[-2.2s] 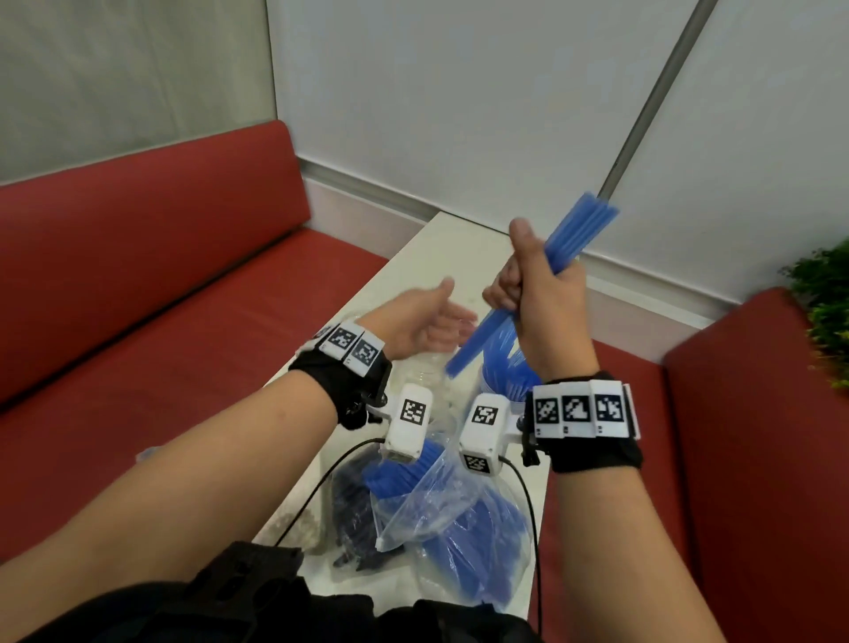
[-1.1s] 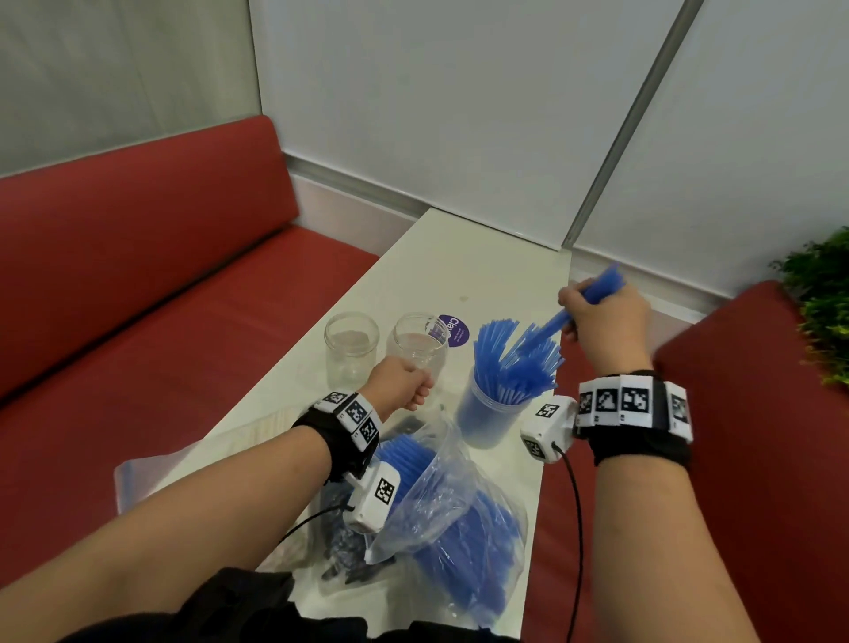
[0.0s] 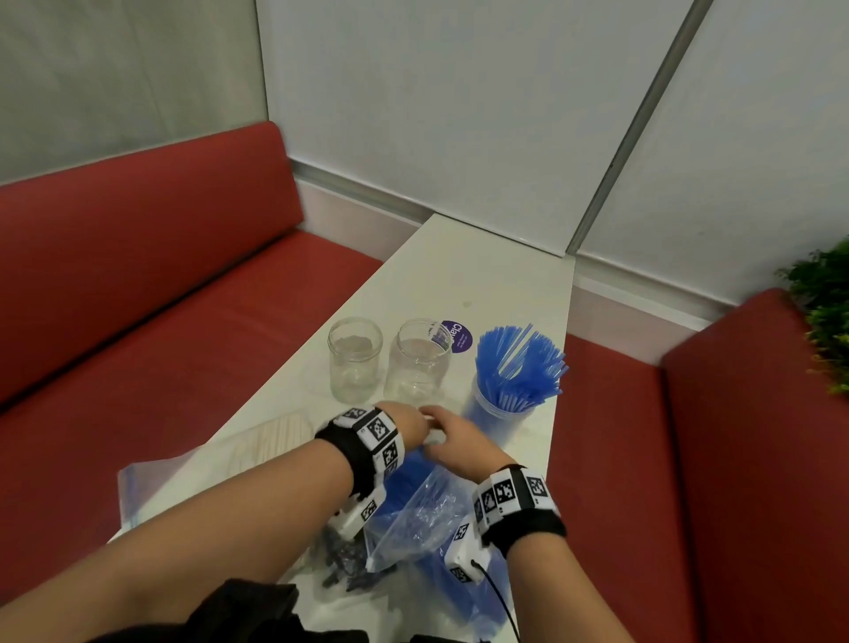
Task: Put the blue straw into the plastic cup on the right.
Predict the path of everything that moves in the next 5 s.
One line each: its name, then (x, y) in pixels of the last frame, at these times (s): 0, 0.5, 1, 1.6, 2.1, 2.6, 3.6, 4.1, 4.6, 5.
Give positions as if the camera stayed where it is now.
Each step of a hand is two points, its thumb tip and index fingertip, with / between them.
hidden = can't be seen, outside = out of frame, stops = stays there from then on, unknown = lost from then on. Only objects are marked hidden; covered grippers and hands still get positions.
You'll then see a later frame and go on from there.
bunch of blue straws: hidden hidden (510, 302) (503, 331) (530, 345) hidden hidden hidden hidden hidden
bunch of blue straws: hidden hidden hidden hidden hidden hidden (456, 416) (514, 329) (516, 329) (533, 310)
left hand: (414, 435)/(415, 427) (501, 383)/(465, 385) (456, 339)/(478, 382) (438, 361)/(441, 371) (426, 454)/(429, 460) (416, 463)/(413, 463) (528, 370)/(497, 382) (461, 362)/(482, 397) (456, 367)/(454, 383) (430, 356)/(439, 374)
right hand: (418, 448)/(414, 415) (440, 392)/(433, 402) (491, 235)/(500, 284) (493, 316)/(491, 325) (523, 333)/(524, 343) (492, 357)/(508, 336) (432, 397)/(435, 412) (495, 273)/(506, 308) (477, 310)/(482, 326) (543, 290)/(543, 290)

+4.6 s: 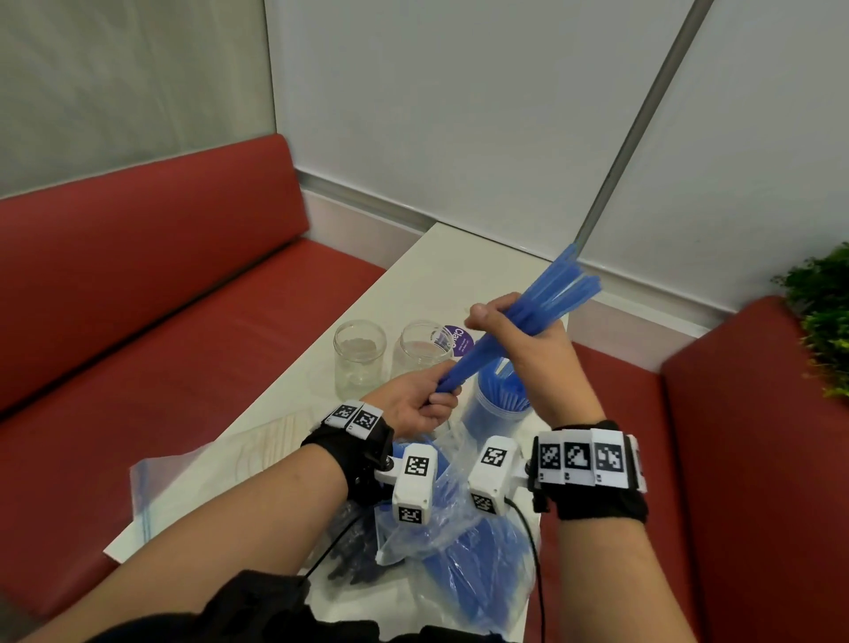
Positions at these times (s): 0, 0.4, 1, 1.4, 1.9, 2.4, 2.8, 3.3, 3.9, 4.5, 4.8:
bunch of blue straws: (515, 326) (531, 307) (517, 352) hidden hidden hidden hidden hidden hidden hidden hidden
bunch of blue straws: hidden hidden hidden hidden hidden (449, 391) (481, 369) (520, 295) (532, 324) (510, 333) (523, 322)
left hand: (458, 364)/(456, 379) (433, 355)/(442, 372) (418, 471)/(432, 448) (422, 455)/(422, 457) (432, 429)/(421, 426) (501, 368)/(459, 356) (461, 231)/(493, 261) (470, 346)/(477, 358) (472, 334)/(468, 354) (454, 354)/(451, 369) (442, 344)/(460, 365)
right hand: (478, 306)/(483, 322) (540, 288)/(540, 288) (504, 339)/(514, 329) (493, 342)/(506, 324) (490, 366)/(482, 339) (417, 398)/(428, 411) (448, 334)/(465, 362) (479, 256)/(495, 299) (502, 308)/(504, 326) (525, 272)/(533, 292) (561, 277)/(567, 291)

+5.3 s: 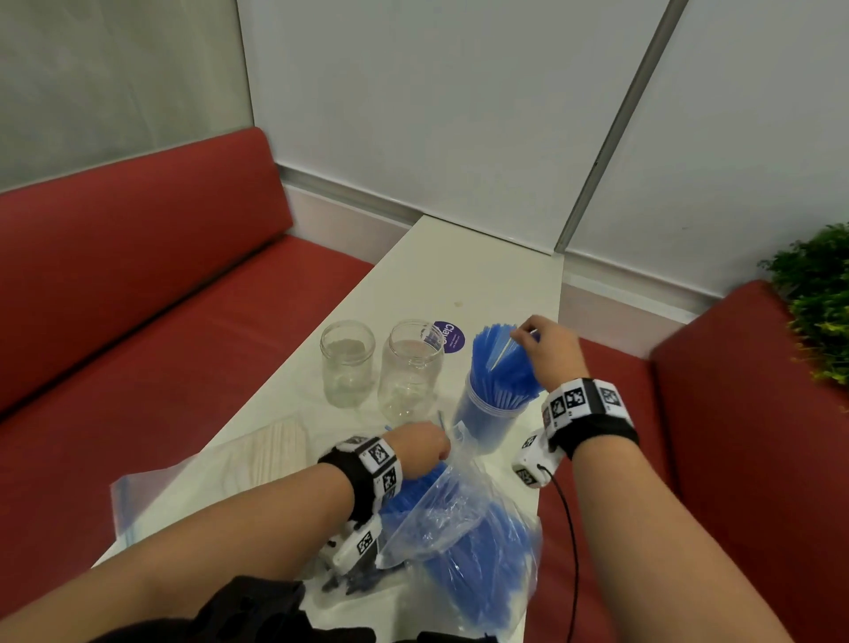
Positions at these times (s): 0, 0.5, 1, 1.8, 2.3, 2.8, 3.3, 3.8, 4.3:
bunch of blue straws: hidden hidden hidden (446, 407) (526, 323) (533, 313) (513, 331) (547, 313) (565, 358)
left hand: (430, 454)/(433, 458) (434, 484)/(447, 450) (429, 469)/(434, 459) (515, 371)/(469, 371) (453, 328)/(473, 371) (471, 364)/(492, 379) (461, 366)/(461, 381) (440, 406)/(447, 416) (429, 477)/(433, 467)
right hand: (514, 328)/(518, 336) (483, 355)/(504, 331) (498, 347)/(524, 317) (420, 397)/(426, 416) (501, 270)/(516, 315) (500, 272)/(514, 318) (479, 319)/(484, 341) (549, 299)/(549, 298) (567, 346)/(564, 344)

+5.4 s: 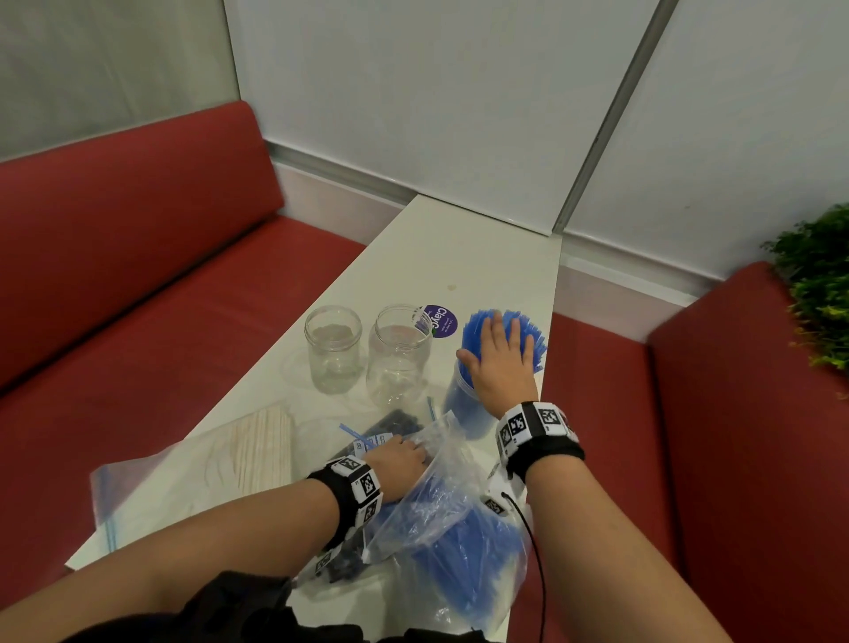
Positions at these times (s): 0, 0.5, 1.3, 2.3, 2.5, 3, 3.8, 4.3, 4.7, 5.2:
bunch of blue straws: hidden hidden (420, 439) (445, 415) (464, 367) (485, 324) (520, 333) hidden hidden hidden
left hand: (419, 465)/(429, 452) (411, 466)/(402, 471) (411, 417)/(404, 416) (508, 344)/(483, 348) (445, 265)/(456, 272) (444, 365)/(458, 388) (428, 465)/(431, 467) (398, 460)/(399, 465) (404, 453)/(410, 448) (414, 427)/(402, 423)
right hand: (464, 347)/(489, 318) (451, 365)/(501, 311) (434, 404)/(437, 345) (432, 369)/(419, 368) (433, 320)/(449, 350) (457, 262)/(485, 305) (502, 328)/(508, 335) (500, 314)/(504, 298) (484, 349)/(484, 318) (403, 455)/(410, 457)

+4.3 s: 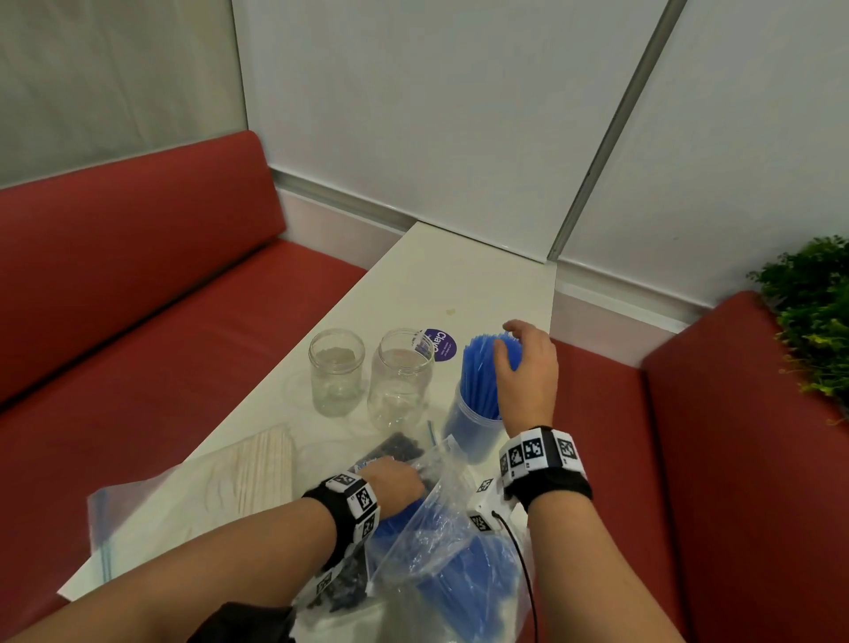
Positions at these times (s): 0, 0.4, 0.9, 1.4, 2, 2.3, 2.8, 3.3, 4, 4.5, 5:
bunch of blue straws: hidden hidden (426, 467) (449, 427) (507, 340) (496, 366) (515, 364) (505, 365) hidden hidden hidden
left hand: (401, 484)/(402, 489) (407, 477)/(413, 471) (418, 450)/(406, 446) (504, 337)/(509, 339) (454, 368)/(448, 388) (431, 385)/(432, 399) (414, 493)/(419, 489) (387, 489)/(391, 488) (398, 472)/(396, 461) (461, 408)/(441, 396) (526, 320)/(501, 351)
right hand: (502, 340)/(506, 325) (486, 373)/(486, 343) (406, 478)/(413, 481) (427, 390)/(434, 407) (477, 302)/(491, 347) (480, 358)/(479, 364) (503, 365)/(506, 372) (499, 348)/(512, 337) (485, 377)/(498, 337) (404, 440)/(405, 462) (405, 380)/(418, 402)

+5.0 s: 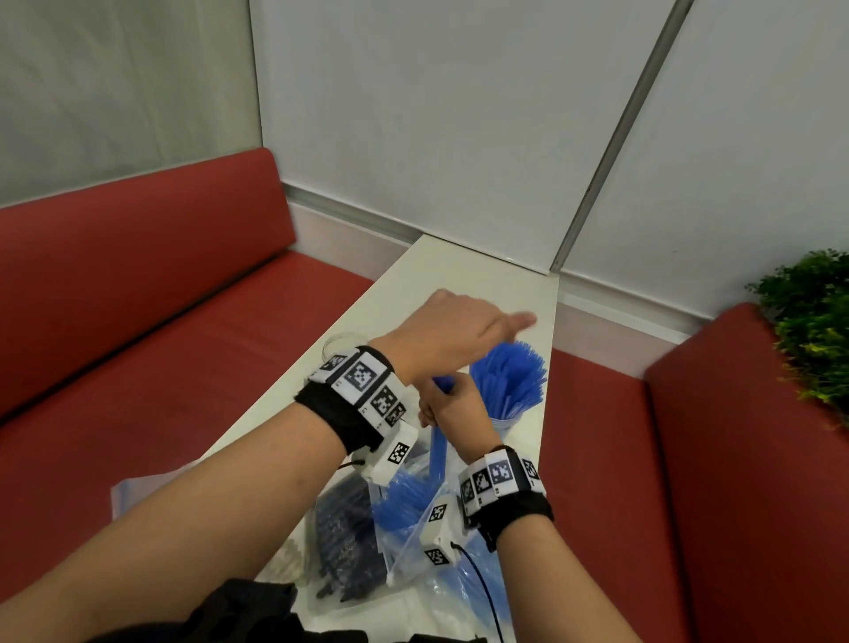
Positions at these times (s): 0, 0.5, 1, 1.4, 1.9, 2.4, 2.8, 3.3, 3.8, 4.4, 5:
bunch of blue straws: (439, 431) (497, 308) (492, 321) (491, 368) (506, 380) hidden hidden hidden hidden hidden hidden
bunch of blue straws: hidden hidden hidden hidden hidden hidden hidden (422, 442) (488, 345) (488, 330) (486, 375)
left hand: (530, 316)/(507, 347) (426, 347)/(469, 371) (448, 354)/(447, 373) (433, 403)/(438, 413) (414, 508)/(425, 481) (400, 478)/(400, 480) (409, 461)/(407, 462) (408, 423)/(403, 421) (424, 330)/(440, 356) (449, 380)/(461, 401) (433, 405)/(438, 417)
right hand: (416, 376)/(429, 396) (474, 265)/(486, 302) (448, 304)/(458, 338) (489, 347)/(489, 351) (494, 376)/(494, 384) (474, 363)/(493, 336) (469, 387)/(480, 350) (396, 461)/(403, 440) (466, 299)/(473, 335) (456, 294)/(470, 332) (476, 366)/(476, 369)

